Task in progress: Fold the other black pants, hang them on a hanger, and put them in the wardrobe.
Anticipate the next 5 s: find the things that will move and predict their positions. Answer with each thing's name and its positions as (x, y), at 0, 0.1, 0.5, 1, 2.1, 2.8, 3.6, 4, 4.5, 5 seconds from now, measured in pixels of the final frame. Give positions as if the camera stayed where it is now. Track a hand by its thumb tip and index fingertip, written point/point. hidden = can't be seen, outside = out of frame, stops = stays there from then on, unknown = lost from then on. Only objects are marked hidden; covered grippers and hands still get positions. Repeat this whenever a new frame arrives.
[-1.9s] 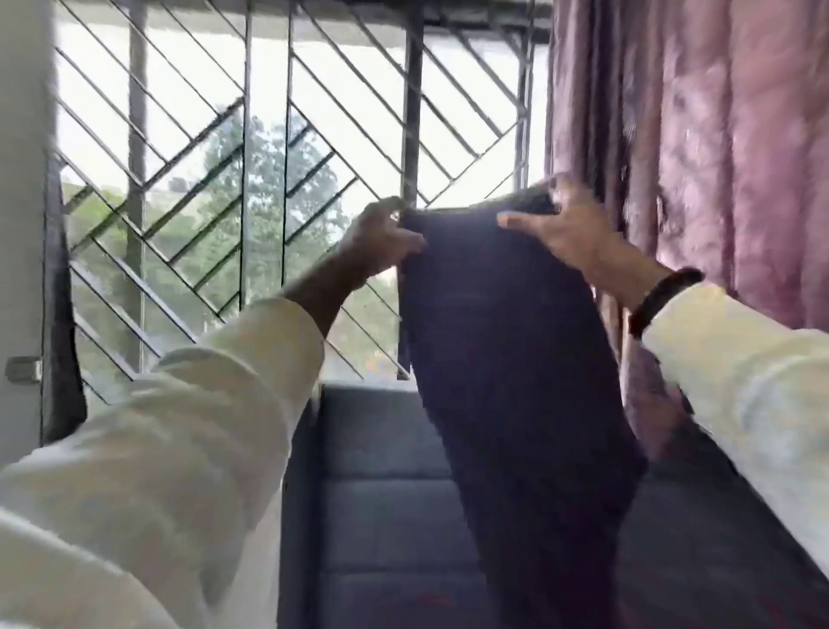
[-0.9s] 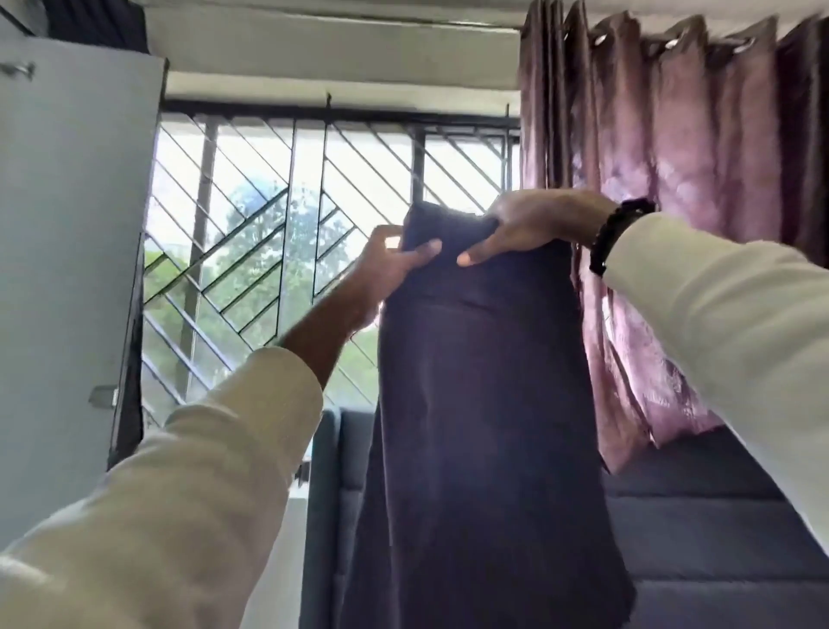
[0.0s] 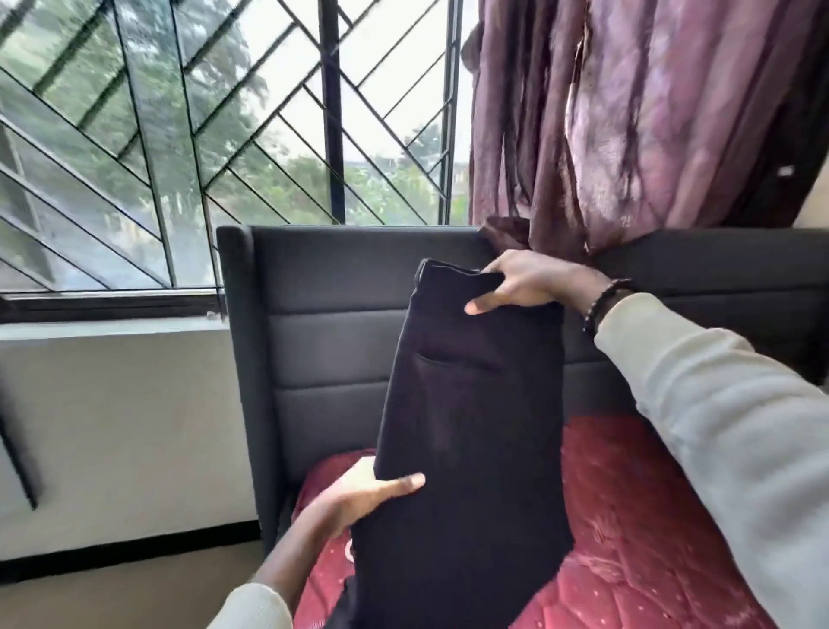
black pants: (466, 480) (463, 486) (468, 506) (477, 518) (571, 615) (584, 586) (506, 591) (497, 592) (459, 583) (435, 587)
left hand: (426, 481)/(423, 471) (426, 482)/(421, 474) (437, 503)/(428, 495) (423, 567)/(418, 543) (496, 559)/(468, 565) outside/(367, 604) (345, 599)/(322, 618) outside/(339, 604) (271, 575)/(265, 574) (271, 564)/(267, 569)
right hand: (465, 311)/(476, 296) (467, 325)/(478, 312) (511, 329)/(523, 323) (551, 344)/(552, 336) (750, 557)/(791, 568) (487, 580)/(484, 548) (341, 607)/(357, 607) (371, 608)/(376, 587) (265, 566)/(245, 559) (277, 591)/(281, 586)

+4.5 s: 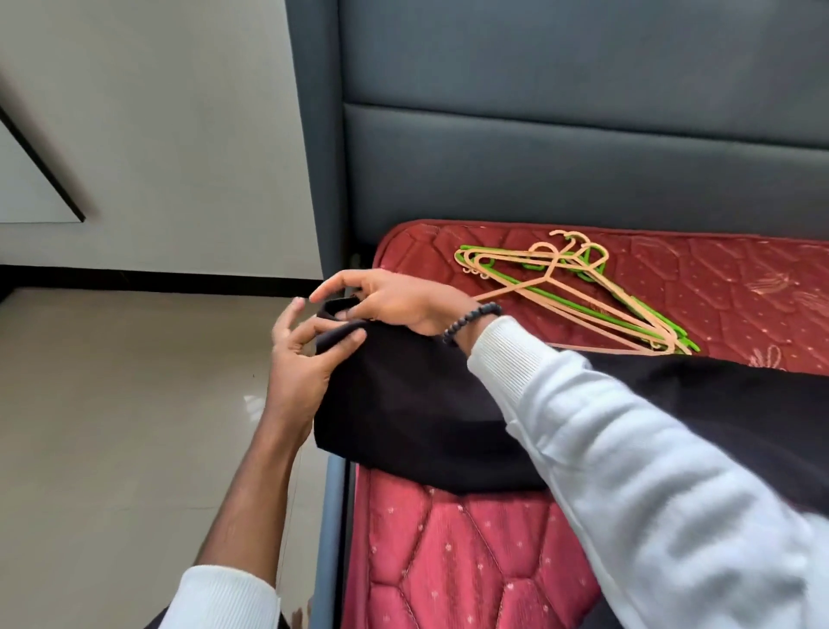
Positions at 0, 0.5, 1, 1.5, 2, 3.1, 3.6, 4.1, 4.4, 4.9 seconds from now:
black pants: (635, 396) (593, 392) (600, 412) (616, 415) (600, 414) (707, 429) (695, 437) (538, 414) (520, 414) (549, 411)
left hand: (359, 332)/(351, 330) (359, 320)/(352, 324) (317, 346)/(291, 332) (322, 370)/(326, 323) (302, 345)/(296, 315) (499, 431)/(524, 402) (396, 459)/(378, 376) (318, 395)/(339, 407) (328, 372)/(347, 397) (339, 363)/(354, 382)
right hand: (348, 321)/(322, 307) (366, 351)/(368, 347) (352, 357)/(360, 336) (403, 390)/(418, 352) (392, 425)/(408, 365) (659, 469)/(641, 449) (579, 452)/(574, 441) (330, 411)/(334, 373) (318, 420)/(326, 381) (319, 419)/(329, 378)

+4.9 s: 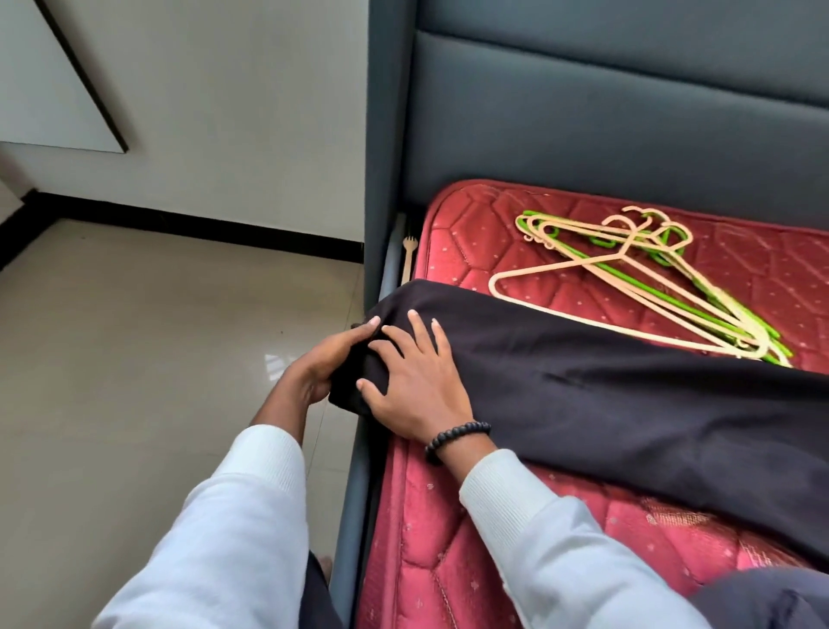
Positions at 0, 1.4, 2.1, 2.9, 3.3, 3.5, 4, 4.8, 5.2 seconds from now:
black pants: (622, 402) outside outside outside outside outside outside outside outside
left hand: (384, 321)/(396, 345) outside outside (817, 505)/(774, 465) (761, 501)/(774, 488) (757, 487)/(751, 467) (750, 497)/(755, 485) (698, 492)/(718, 482) outside
right hand: (359, 378)/(371, 336) outside outside outside (800, 508)/(782, 472) (819, 504)/(826, 491) outside (769, 504)/(763, 476) outside

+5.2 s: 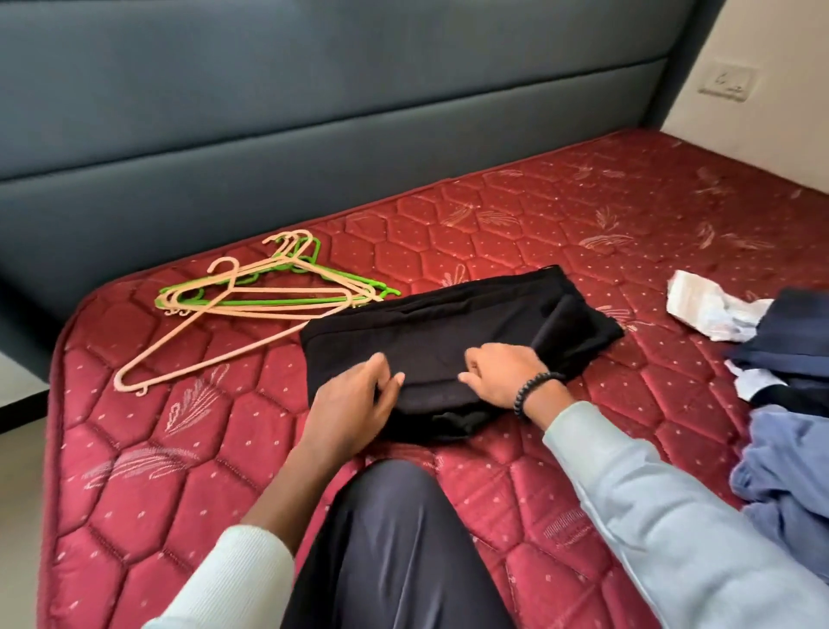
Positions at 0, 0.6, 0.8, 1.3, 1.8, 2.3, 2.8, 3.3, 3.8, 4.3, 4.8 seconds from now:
black pants: (453, 350) (452, 347) (430, 360) (425, 362) (388, 368) (376, 373) (399, 360) (471, 367) (470, 348) stops
peach plastic hanger: (231, 315) (231, 315) (231, 315) (231, 315) (231, 315) (231, 315) (231, 315) (231, 315) (231, 315) (228, 308) (347, 270)
left hand: (401, 377)/(378, 389) (484, 356)/(471, 337) (508, 357)/(492, 324) (476, 314)/(468, 308) (347, 248)/(380, 281) (311, 365)/(314, 367) (393, 265)/(385, 259) (479, 375)/(466, 338) (311, 333)/(310, 326) (235, 345)/(237, 347) (316, 293)/(325, 300)
right hand: (457, 371)/(474, 374) (553, 327)/(581, 300) (550, 321)/(587, 321) (531, 314)/(542, 297) (371, 312)/(387, 270) (358, 386)/(374, 354) (393, 326)/(413, 267) (573, 350)/(588, 345) (360, 322)/(359, 304) (274, 335)/(276, 333) (372, 326)/(372, 324)

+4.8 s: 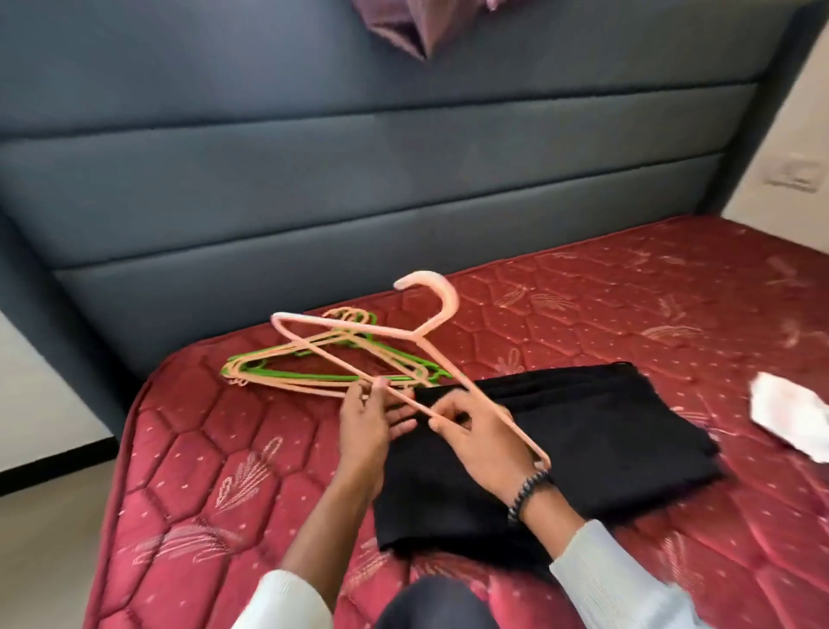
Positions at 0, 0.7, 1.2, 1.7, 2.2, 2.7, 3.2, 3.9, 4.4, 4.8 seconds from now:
black pants: (551, 447) (551, 447) (515, 454) (581, 437) (593, 446) (573, 439) (615, 444) (623, 433) (367, 410) outside
peach plastic hanger: (412, 361) (595, 438) (571, 412) (565, 410) (537, 447) (488, 459) (537, 445) (552, 420) (361, 192) outside
left hand: (379, 381)/(387, 389) (534, 422)/(543, 434) (393, 445)/(371, 472) (544, 399)/(524, 393) (525, 411)/(547, 399) (446, 420)/(483, 411) (512, 420)/(537, 402) (523, 362)/(553, 359) (358, 105)/(370, 75) outside
right hand: (433, 421)/(433, 419) (611, 514)/(603, 501) (594, 468)/(577, 469) (585, 472)/(567, 454) (585, 480)/(553, 467) (604, 415)/(639, 408) (715, 436)/(741, 466) (609, 406)/(605, 394) (449, 307)/(434, 305) outside

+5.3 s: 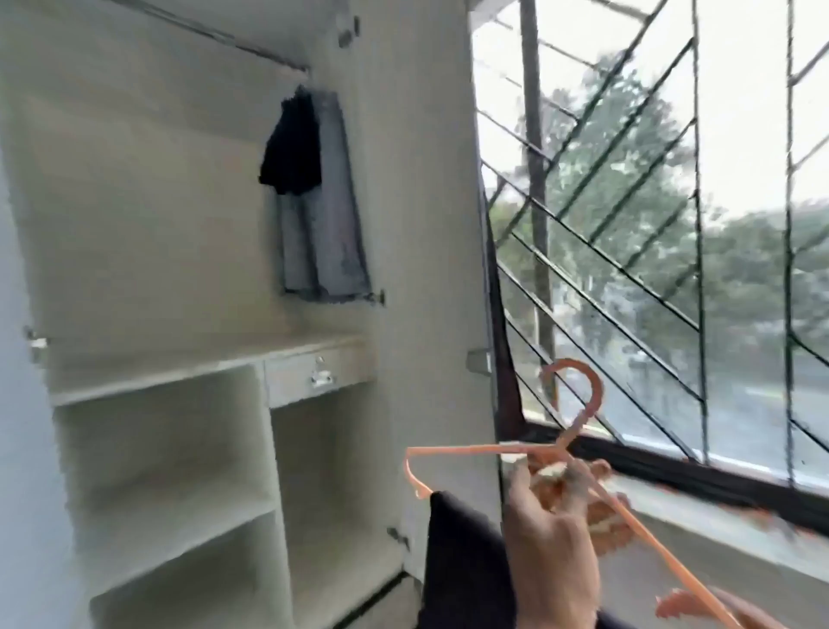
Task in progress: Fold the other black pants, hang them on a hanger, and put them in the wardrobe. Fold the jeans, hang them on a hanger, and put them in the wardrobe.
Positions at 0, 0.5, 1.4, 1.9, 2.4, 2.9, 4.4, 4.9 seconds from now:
black pants: hidden hidden (282, 139) (263, 133) (274, 147) (282, 141) hidden hidden
peach plastic hanger: hidden hidden (282, 57) (264, 67) (269, 84) (271, 83) hidden hidden

